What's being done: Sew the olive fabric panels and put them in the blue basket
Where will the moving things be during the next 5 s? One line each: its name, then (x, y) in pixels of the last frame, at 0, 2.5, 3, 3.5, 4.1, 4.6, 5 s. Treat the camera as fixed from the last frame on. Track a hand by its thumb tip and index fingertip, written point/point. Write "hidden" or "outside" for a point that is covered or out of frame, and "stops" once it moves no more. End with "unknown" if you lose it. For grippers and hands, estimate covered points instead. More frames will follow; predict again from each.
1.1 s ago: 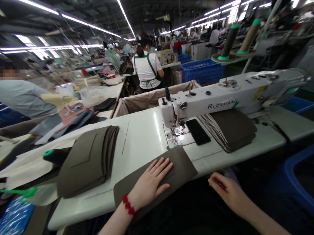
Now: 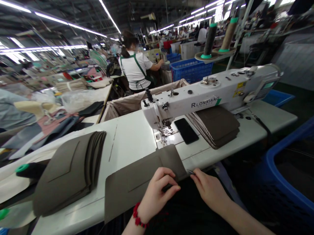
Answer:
olive fabric panel: (143, 181) (57, 171) stops
olive fabric panel: hidden (173, 181) (153, 181) (158, 169) (157, 166) (157, 167) (156, 163)
small thread snips: (192, 173) hidden hidden (166, 147) stops
left hand: (176, 184)/(176, 184) (162, 180)/(161, 168) (153, 175)/(153, 158) (163, 159)/(160, 142) (162, 159)/(160, 142) (161, 158)/(160, 142) (160, 157)/(160, 143)
right hand: (193, 176)/(194, 181) (200, 181)/(203, 189) (169, 147)/(160, 141) (171, 147)/(163, 140) (172, 146)/(163, 140) (171, 147)/(163, 140) (169, 147)/(163, 140)

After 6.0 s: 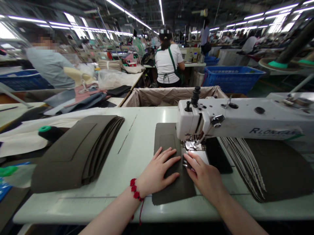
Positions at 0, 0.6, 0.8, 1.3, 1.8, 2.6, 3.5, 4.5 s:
olive fabric panel: (171, 160) (168, 143) (168, 138) (167, 129) (167, 129) (167, 127) (153, 194) (160, 197)
small thread snips: (187, 164) (187, 164) (187, 165) (187, 165) (188, 165) (189, 165) (231, 198) outside
left hand: (177, 174)/(182, 158) (176, 173)/(181, 157) (176, 172)/(181, 156) (177, 168)/(179, 152) (177, 167)/(179, 152) (177, 168)/(176, 148) (157, 204)/(172, 185) outside
right hand: (190, 167)/(185, 155) (190, 167)/(185, 155) (190, 167)/(185, 155) (191, 167)/(185, 156) (191, 167)/(185, 156) (192, 167)/(185, 155) (224, 197)/(216, 186) outside

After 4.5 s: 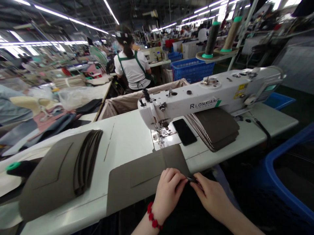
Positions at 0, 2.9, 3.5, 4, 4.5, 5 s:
olive fabric panel: (146, 178) (52, 174) stops
olive fabric panel: hidden (146, 185) (152, 174) (154, 171) stops
small thread snips: (193, 181) hidden (164, 148) stops
left hand: (186, 180)/(187, 181) (136, 176)/(123, 163) (155, 164)/(155, 148) (157, 164)/(157, 146) unknown
right hand: (194, 183)/(195, 186) (184, 177)/(181, 180) (168, 148)/(160, 141) stops

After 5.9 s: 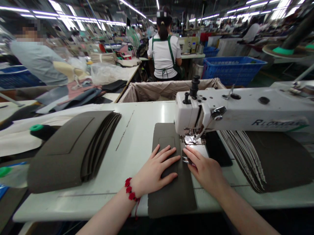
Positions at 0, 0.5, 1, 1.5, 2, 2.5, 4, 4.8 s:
olive fabric panel: (170, 164) (170, 150) (167, 137) (166, 127) (165, 123) (165, 124) (154, 171) (159, 198)
small thread snips: (186, 159) (186, 160) (186, 160) (186, 160) (187, 160) (187, 161) (190, 163) (228, 228)
left hand: (175, 175)/(181, 158) (174, 174)/(181, 157) (174, 172)/(180, 155) (174, 171)/(179, 154) (175, 169)/(179, 152) (174, 169)/(178, 152) (162, 159)/(157, 144) (184, 203)/(191, 181)
right hand: (191, 163)/(184, 150) (190, 163)/(184, 150) (191, 163)/(184, 150) (192, 163)/(184, 151) (193, 163)/(184, 151) (193, 163)/(184, 151) (192, 164)/(184, 153) (227, 234)/(226, 233)

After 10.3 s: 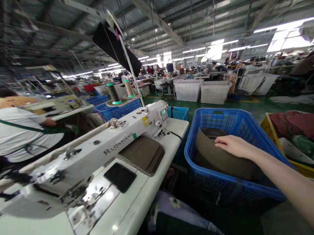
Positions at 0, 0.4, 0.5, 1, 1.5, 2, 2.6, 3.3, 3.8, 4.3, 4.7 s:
olive fabric panel: (222, 157) outside outside outside outside outside outside outside outside outside outside
small thread snips: hidden (179, 214) outside (91, 228) (93, 226) stops
right hand: (215, 146)/(216, 148) outside/(163, 231) outside (95, 225)/(81, 224) (100, 220)/(85, 219) stops

